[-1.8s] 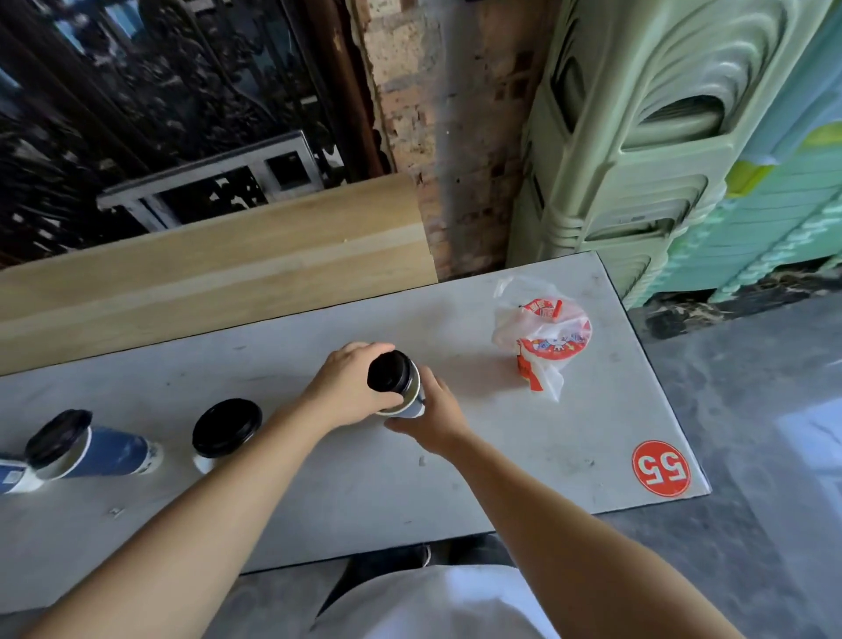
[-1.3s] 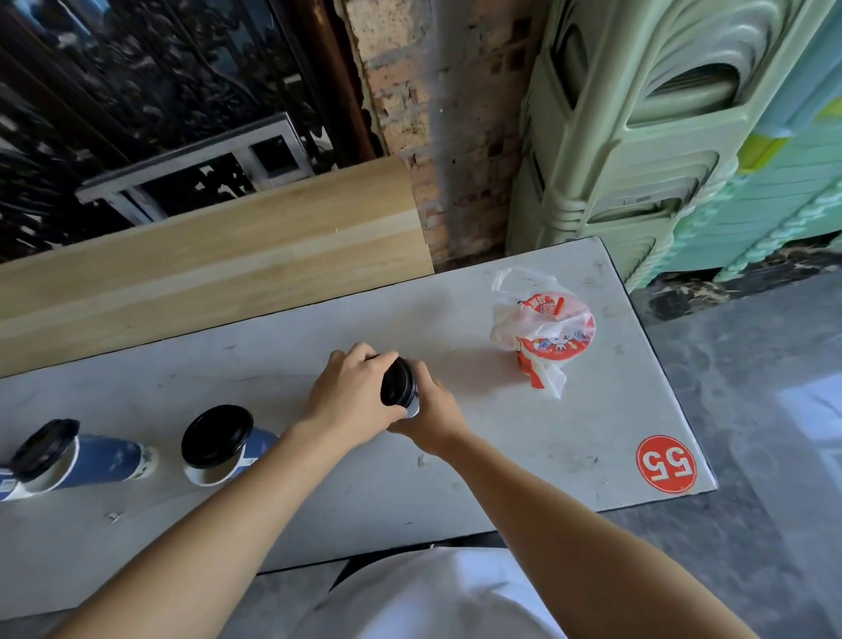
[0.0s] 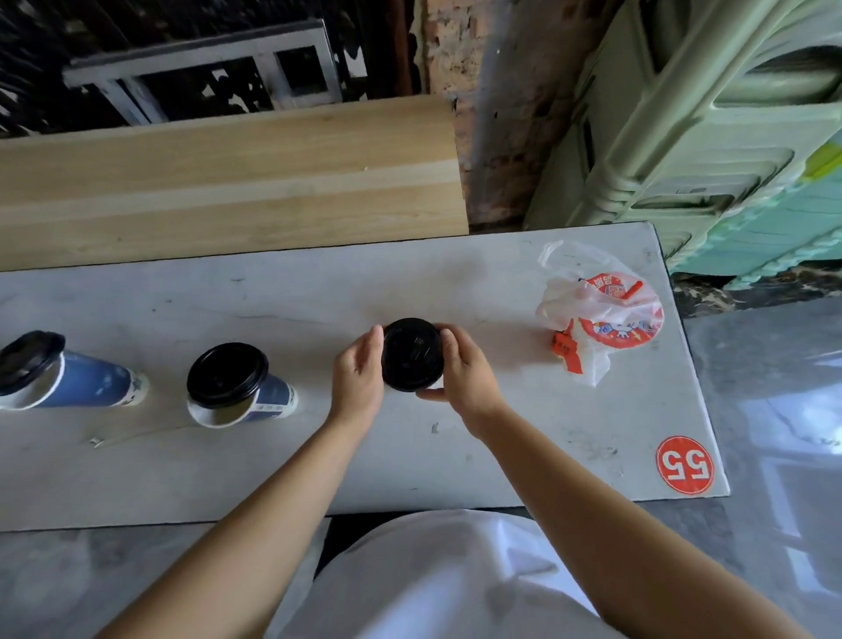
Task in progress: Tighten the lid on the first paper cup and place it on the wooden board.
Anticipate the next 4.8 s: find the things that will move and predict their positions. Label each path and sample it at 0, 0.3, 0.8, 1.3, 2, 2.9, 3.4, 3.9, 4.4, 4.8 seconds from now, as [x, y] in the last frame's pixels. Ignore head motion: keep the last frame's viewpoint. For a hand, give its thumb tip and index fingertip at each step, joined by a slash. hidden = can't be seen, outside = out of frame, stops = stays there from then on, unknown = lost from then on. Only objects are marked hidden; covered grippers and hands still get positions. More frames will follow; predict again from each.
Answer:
blue paper cup with black lid: [412, 356] [413, 354] [412, 351] [412, 346] [409, 345] [406, 339] [404, 340] [408, 299] [356, 211] [326, 137]
left hand: [378, 329]/[398, 344] [378, 324]/[406, 332] [374, 328]/[396, 323] [369, 324]/[387, 332] [370, 326]/[388, 311] [364, 316]/[374, 336] [362, 321]/[388, 326] [337, 279]/[378, 294] [381, 332]/[338, 322] [378, 329]/[334, 320]
right hand: [445, 333]/[425, 334] [446, 333]/[424, 334] [446, 327]/[424, 331] [445, 324]/[424, 329] [445, 322]/[424, 328] [441, 316]/[419, 320] [439, 311]/[411, 316] [394, 310]/[401, 252] [366, 240]/[337, 178] [344, 178]/[291, 165]

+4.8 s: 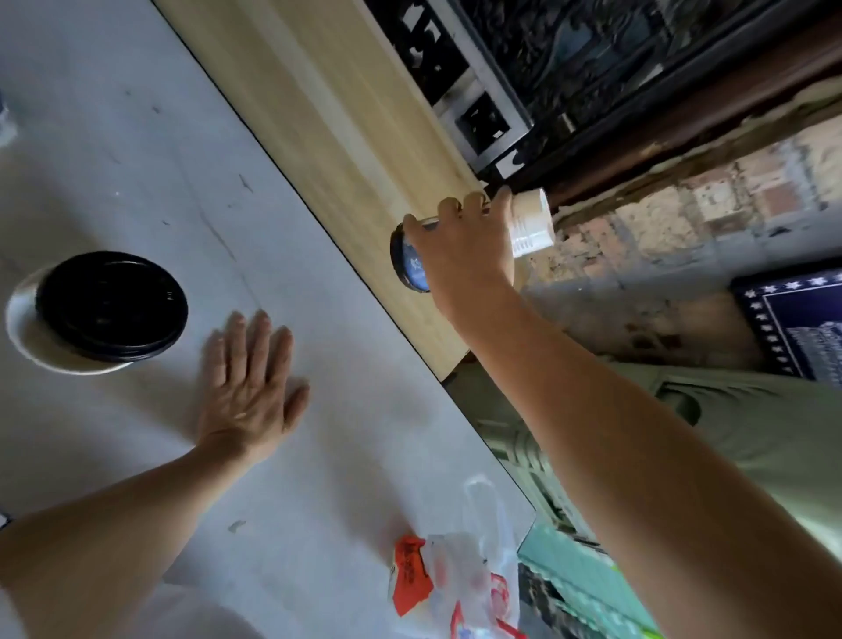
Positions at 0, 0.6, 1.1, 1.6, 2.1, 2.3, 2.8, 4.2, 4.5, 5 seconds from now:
blue paper cup with black lid: [471, 241] [488, 250] [448, 260] [467, 250] [404, 330] [422, 245] [411, 219] [406, 244] stops
right hand: [443, 280]/[422, 214] [454, 289]/[449, 259] [430, 287]/[418, 245] [438, 284]/[431, 258] [365, 330]/[416, 316] [404, 269]/[432, 223] [390, 213]/[433, 219] [370, 275]/[403, 240] [361, 272]/[395, 251] [360, 275]/[409, 252]

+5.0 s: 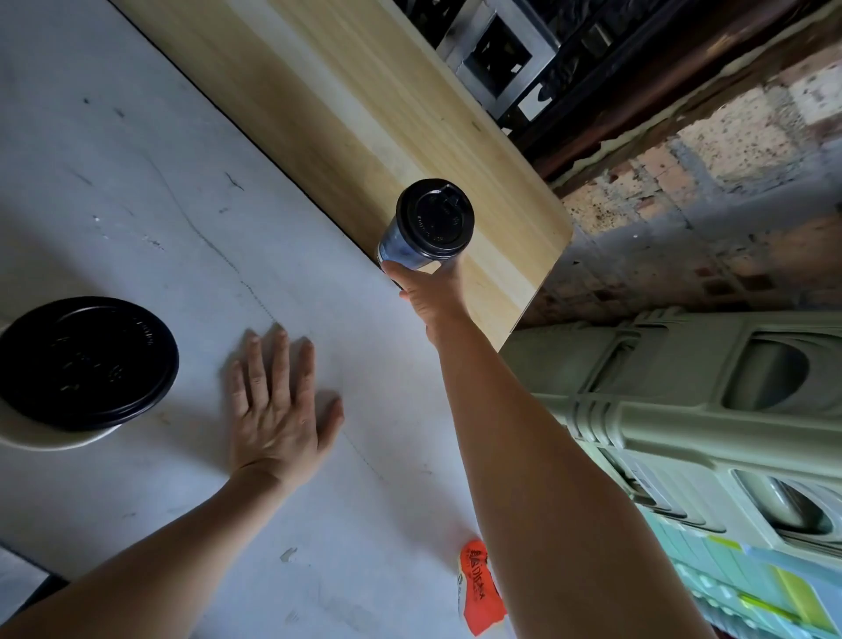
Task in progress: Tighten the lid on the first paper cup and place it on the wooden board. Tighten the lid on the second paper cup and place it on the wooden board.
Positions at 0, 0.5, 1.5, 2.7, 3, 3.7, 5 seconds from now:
left hand: [332, 397]/[298, 340] [333, 403]/[303, 356] [22, 204]/[57, 222] [35, 452]/[123, 340] outside/[95, 330] [51, 275]/[103, 319] [27, 293]/[88, 320]
right hand: [377, 266]/[430, 229] [394, 361]/[405, 344] [232, 345]/[261, 304] [63, 374]/[131, 331] [62, 370]/[126, 327] [151, 367]/[119, 337] [146, 391]/[128, 358]

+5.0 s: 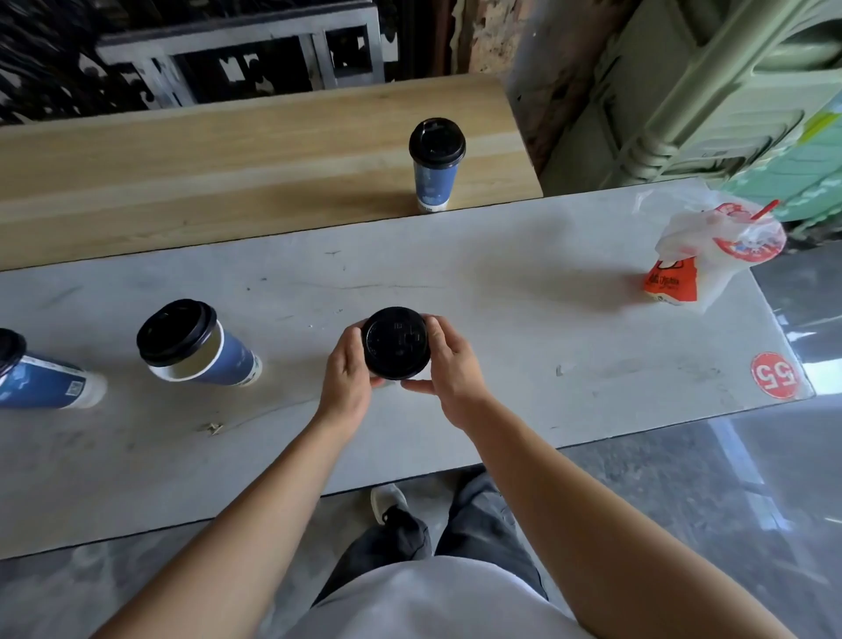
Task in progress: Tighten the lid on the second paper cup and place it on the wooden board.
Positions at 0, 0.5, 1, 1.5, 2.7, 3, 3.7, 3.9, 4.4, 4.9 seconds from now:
blue paper cup with black lid: [396, 344] [398, 348] [399, 337] [401, 328] [398, 332] [441, 300] [376, 225] [373, 215] [311, 99] [318, 119]
left hand: [354, 332]/[379, 325] [356, 323]/[375, 331] [357, 315]/[383, 323] [361, 307]/[374, 306] [347, 298]/[371, 310] [373, 292]/[400, 295] [372, 335]/[328, 341] stops
right hand: [430, 320]/[407, 322] [432, 325]/[408, 332] [428, 314]/[410, 322] [431, 307]/[416, 312] [407, 356]/[408, 294] [426, 304]/[430, 276] [364, 229]/[367, 228] [366, 240]/[366, 213] [331, 129]/[305, 127] [340, 141]/[309, 141]

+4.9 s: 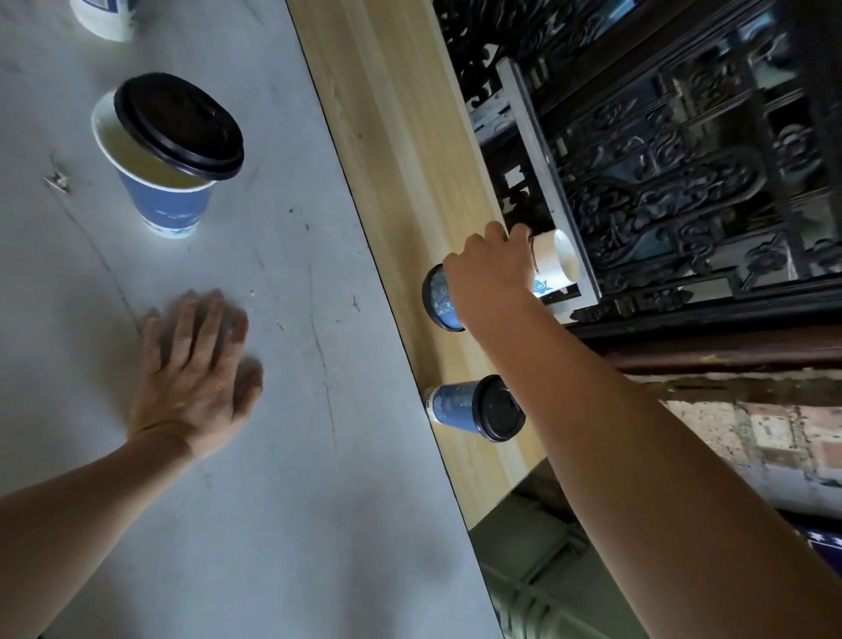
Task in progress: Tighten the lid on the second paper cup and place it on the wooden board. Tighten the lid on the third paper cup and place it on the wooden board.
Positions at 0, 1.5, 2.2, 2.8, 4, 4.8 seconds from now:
blue paper cup with black lid: [499, 278] [433, 238] [436, 251] [430, 250] stops
left hand: [253, 373]/[232, 319] [253, 370]/[232, 315] [251, 369]/[231, 315] [252, 370]/[230, 315] outside/[7, 337] [179, 65]/[171, 118]
right hand: [481, 302]/[473, 266] [404, 218]/[448, 215] [405, 245]/[447, 250] [388, 257]/[426, 245] [64, 490]/[96, 477] [207, 118]/[224, 162]

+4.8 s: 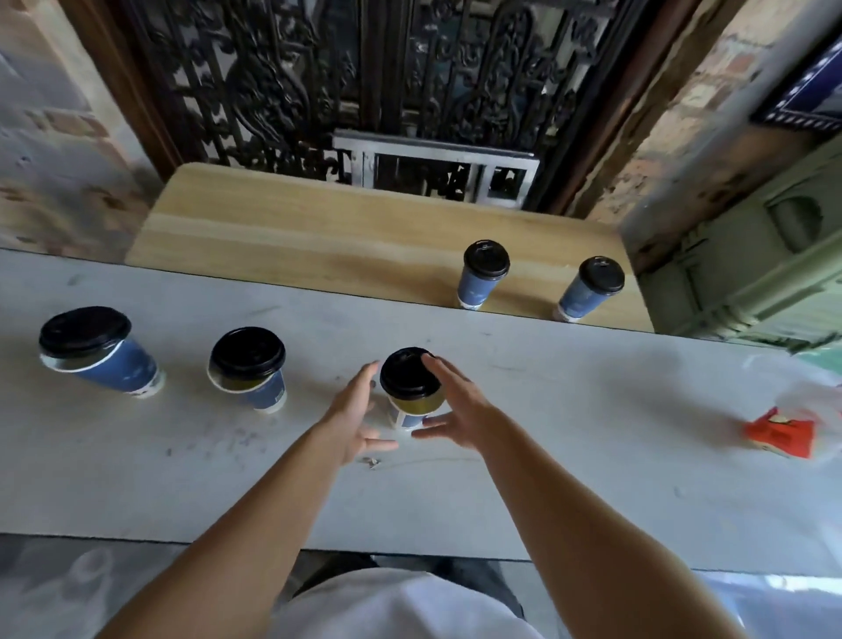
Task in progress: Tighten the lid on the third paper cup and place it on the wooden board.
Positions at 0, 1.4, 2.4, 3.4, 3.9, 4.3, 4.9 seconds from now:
blue paper cup with black lid: [412, 386] [410, 382] [399, 392] [409, 384] [409, 387] [411, 383] [405, 406]
left hand: [385, 360]/[384, 382] [404, 372]/[404, 372] [427, 411]/[402, 374] [378, 359]/[392, 369] [376, 364]/[390, 374] [380, 362]/[399, 359] [374, 380]/[379, 390]
right hand: [420, 359]/[421, 364] [418, 366]/[426, 352] [403, 408]/[378, 362] [438, 370]/[421, 371] [438, 375]/[420, 373] [442, 373]/[421, 370] [433, 386]/[421, 377]

